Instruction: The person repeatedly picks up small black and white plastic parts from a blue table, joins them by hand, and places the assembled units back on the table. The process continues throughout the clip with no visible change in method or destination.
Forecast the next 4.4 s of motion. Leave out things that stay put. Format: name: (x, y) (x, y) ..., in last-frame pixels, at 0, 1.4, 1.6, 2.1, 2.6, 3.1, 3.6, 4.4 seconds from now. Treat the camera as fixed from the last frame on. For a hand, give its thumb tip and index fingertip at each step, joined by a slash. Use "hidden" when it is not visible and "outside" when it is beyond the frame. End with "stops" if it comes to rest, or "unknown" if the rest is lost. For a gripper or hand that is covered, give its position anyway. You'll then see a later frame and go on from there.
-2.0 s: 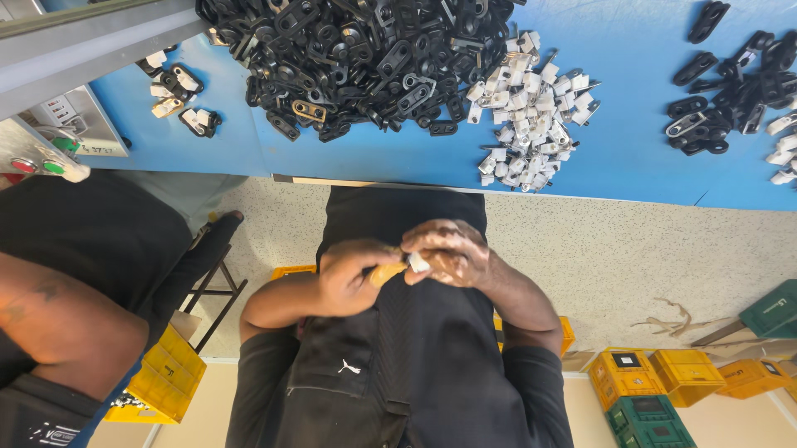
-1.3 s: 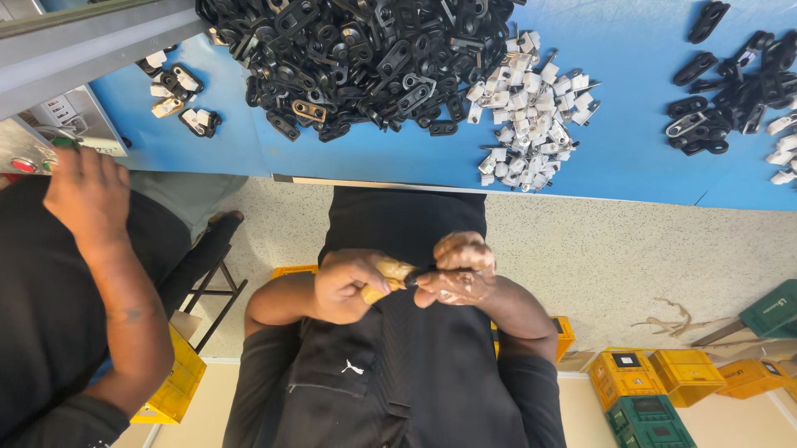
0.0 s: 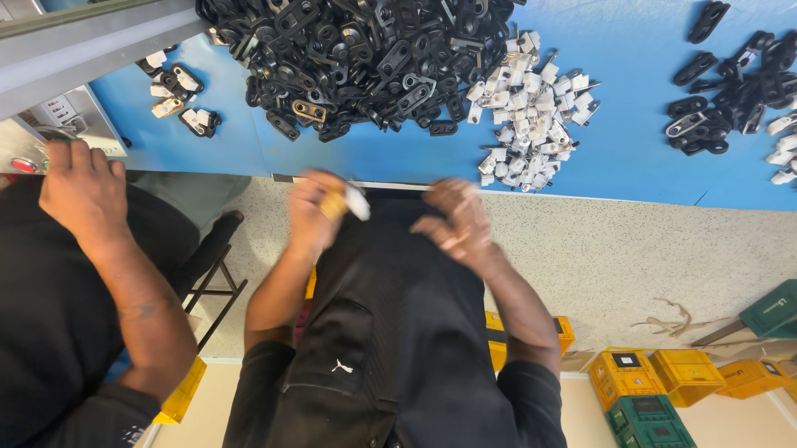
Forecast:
small white plastic block: (359, 205) (183, 49) stops
black oval plastic link: (352, 189) (198, 54) stops
black oval plastic link: hidden (380, 210) (392, 239) (385, 265) (394, 263) (405, 261) (413, 256) (404, 269)
small white plastic block: hidden (430, 243) (415, 237) (397, 255) (408, 266) (420, 264) (416, 272) (410, 284)
left hand: (343, 195)/(337, 187) (366, 218)/(374, 193) (385, 235)/(392, 218) (384, 254)/(398, 243) (399, 267)/(400, 252) (396, 264)/(397, 245) (404, 270)/(389, 250) (399, 281)/(381, 273)
right hand: (413, 230)/(429, 202) (432, 249)/(428, 231) (415, 244)/(423, 232) (401, 267)/(408, 265) (405, 263)/(425, 251) (401, 276)/(421, 255) (412, 277)/(422, 263) (413, 265)/(422, 267)

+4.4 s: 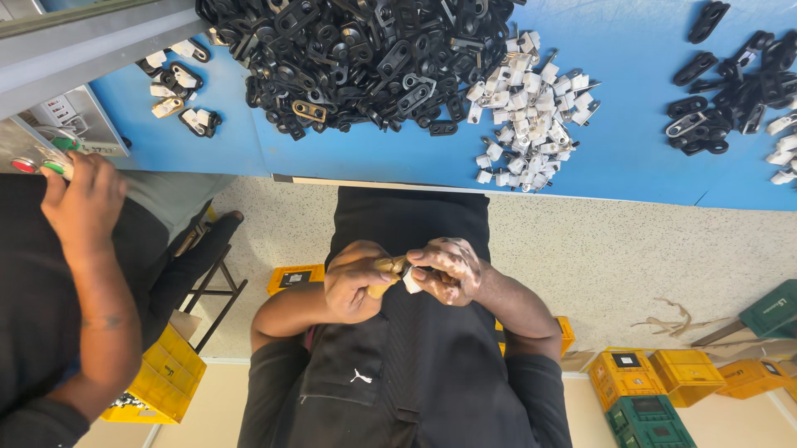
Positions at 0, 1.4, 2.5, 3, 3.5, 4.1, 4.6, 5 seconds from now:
black oval plastic link: (406, 268) (214, 72) stops
small white plastic block: (412, 283) (224, 73) stops
black oval plastic link: (443, 127) (443, 127) (418, 262) (415, 282) (418, 278) (422, 273) stops
small white plastic block: hidden hidden (433, 256) (424, 293) (425, 288) (424, 285) (423, 282) (418, 286)
left hand: (400, 280)/(382, 273) (299, 159)/(305, 145) (411, 256)/(427, 243) (413, 290)/(413, 272) (412, 295)/(408, 251) (410, 299)/(406, 267) (407, 282)/(397, 254) (418, 282)/(415, 268)
right hand: (414, 264)/(423, 267) (474, 164)/(495, 153) (432, 255)/(436, 239) (427, 277)/(434, 273) (422, 280)/(419, 257) (421, 293)/(436, 283) (412, 277)/(421, 264) (416, 284)/(431, 272)

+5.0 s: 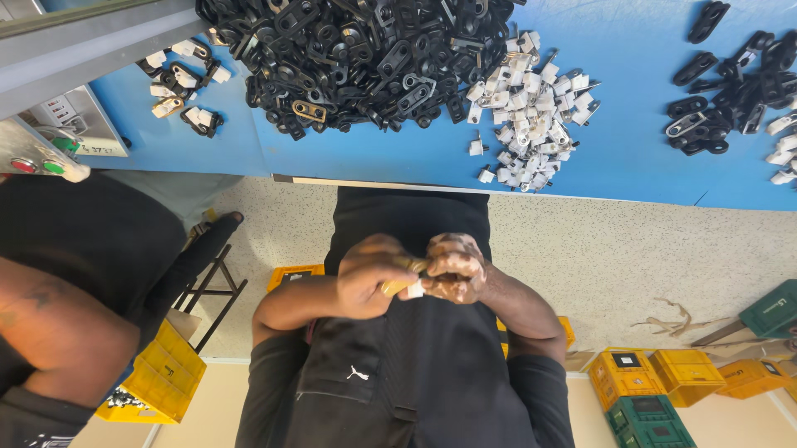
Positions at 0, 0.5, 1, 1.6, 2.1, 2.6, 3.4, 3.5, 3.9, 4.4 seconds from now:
black oval plastic link: (422, 270) (415, 266) (292, 149) (246, 117) stops
small white plastic block: (415, 289) (414, 281) (306, 154) (239, 118) stops
small white plastic block: (476, 148) (476, 148) (476, 148) (457, 251) (445, 226) (398, 254) (405, 279) (406, 287) (418, 279) (399, 279)
black oval plastic link: hidden hidden hidden (451, 146) (418, 218) (383, 265) (393, 280) (394, 282) (400, 270) (389, 256)
left hand: (416, 283)/(413, 270) (398, 277)/(399, 268) (302, 157)/(281, 148) (429, 158)/(443, 147) (406, 221)/(416, 205) (384, 253)/(395, 244) (393, 287)/(379, 256) (389, 287)/(368, 277) (386, 282)/(368, 263) (383, 271)/(363, 251)
right hand: (414, 285)/(429, 274) (410, 275)/(434, 278) (448, 172)/(450, 156) (452, 265)/(469, 251) (440, 231)/(451, 218) (404, 270)/(405, 269) (411, 268)/(398, 255) (418, 274)/(412, 265) (412, 291)/(413, 277) (388, 271)/(388, 257)

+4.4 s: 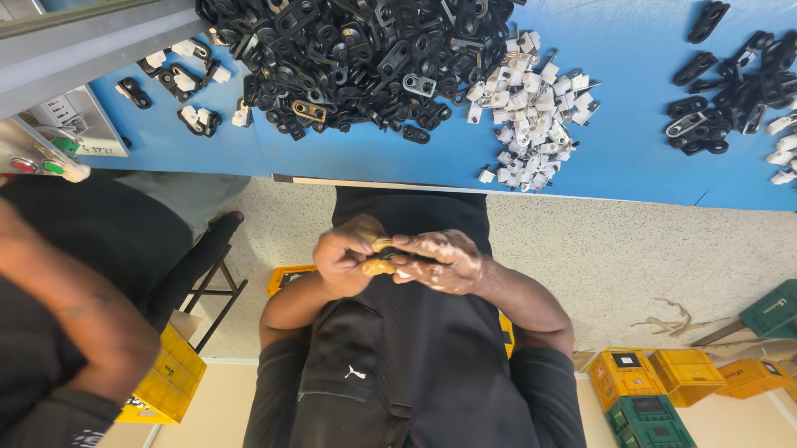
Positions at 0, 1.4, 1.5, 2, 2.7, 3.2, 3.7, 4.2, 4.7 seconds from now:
small white plastic block: (486, 177) (459, 196) (457, 198) (440, 218) (418, 241) (398, 261) (403, 270) (432, 282) (460, 293)
black oval plastic link: hidden hidden hidden (419, 209) (383, 251) (390, 249) (392, 261) (412, 272) (458, 280)
left hand: (385, 270)/(365, 250) (403, 154)/(398, 135) (416, 146)/(413, 128) (412, 214)/(427, 193) (385, 248)/(389, 232) (384, 272)/(377, 231) (389, 278)/(374, 259) (394, 289)/(383, 285) (450, 296)/(443, 275)
right hand: (390, 269)/(390, 255) (464, 174)/(461, 165) (450, 205)/(454, 193) (439, 221)/(446, 213) (400, 253)/(401, 249) (394, 258)/(403, 257) (390, 281)/(413, 265) (401, 293)/(419, 286) (461, 284)/(471, 282)

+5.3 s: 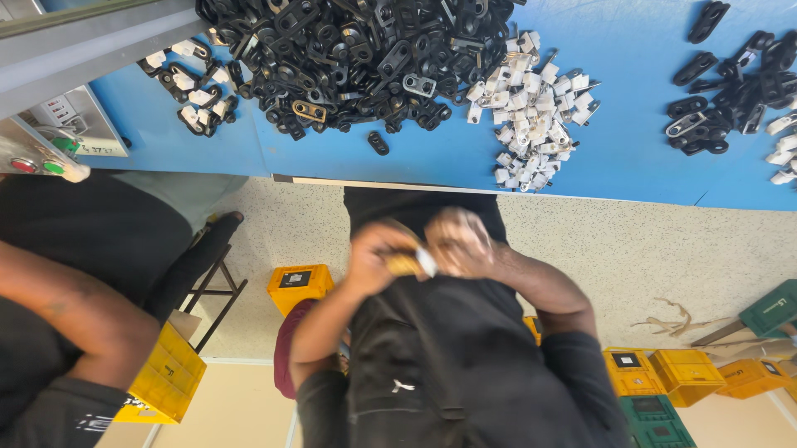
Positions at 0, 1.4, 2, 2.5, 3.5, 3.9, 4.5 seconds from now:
small white plastic block: (426, 263) (180, 143) stops
black oval plastic link: (408, 253) (179, 150) stops
black oval plastic link: (377, 143) (359, 150) (364, 175) (379, 239) (397, 248) (400, 258) (382, 271)
small white plastic block: hidden hidden hidden (396, 232) (410, 252) (402, 264) (391, 281)
left hand: (415, 263)/(408, 243) (363, 158)/(358, 132) (355, 177)/(360, 161) (372, 227)/(389, 221) (387, 254)/(378, 239) (386, 277)/(379, 250) (374, 276)/(368, 268)
right hand: (423, 265)/(431, 247) (420, 174)/(434, 150) (419, 148)/(404, 124) (394, 231)/(403, 226) (400, 262)/(420, 248) (399, 280)/(409, 265) (391, 275)/(398, 265)

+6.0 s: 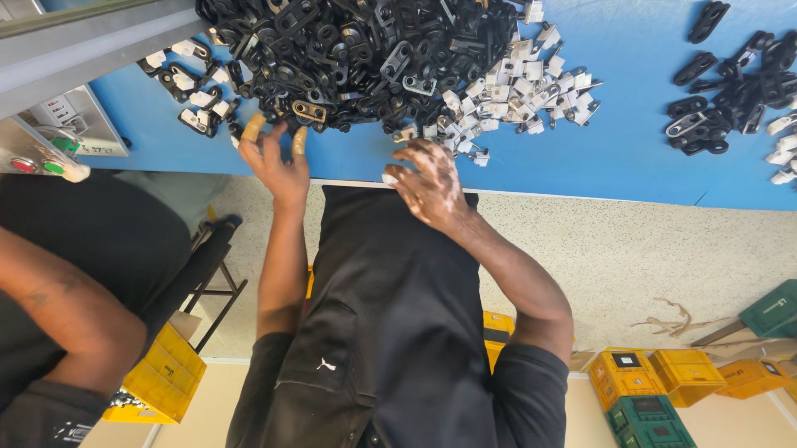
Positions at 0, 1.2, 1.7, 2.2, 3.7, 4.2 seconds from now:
small white plastic block: (390, 179) (375, 271) (386, 271) hidden (271, 164) (183, 116)
black oval plastic link: hidden (369, 268) (377, 267) (385, 265) (257, 157) (177, 110)
left hand: (305, 138)/(283, 130) (369, 268)/(366, 250) (375, 276)/(368, 240) (376, 286)/(367, 260) (259, 166)/(251, 164) (269, 143)/(257, 132)
right hand: (393, 181)/(389, 169) (379, 259)/(389, 264) (389, 271)/(393, 247) (389, 288)/(399, 269) (392, 184)/(384, 165) (411, 185)/(406, 175)

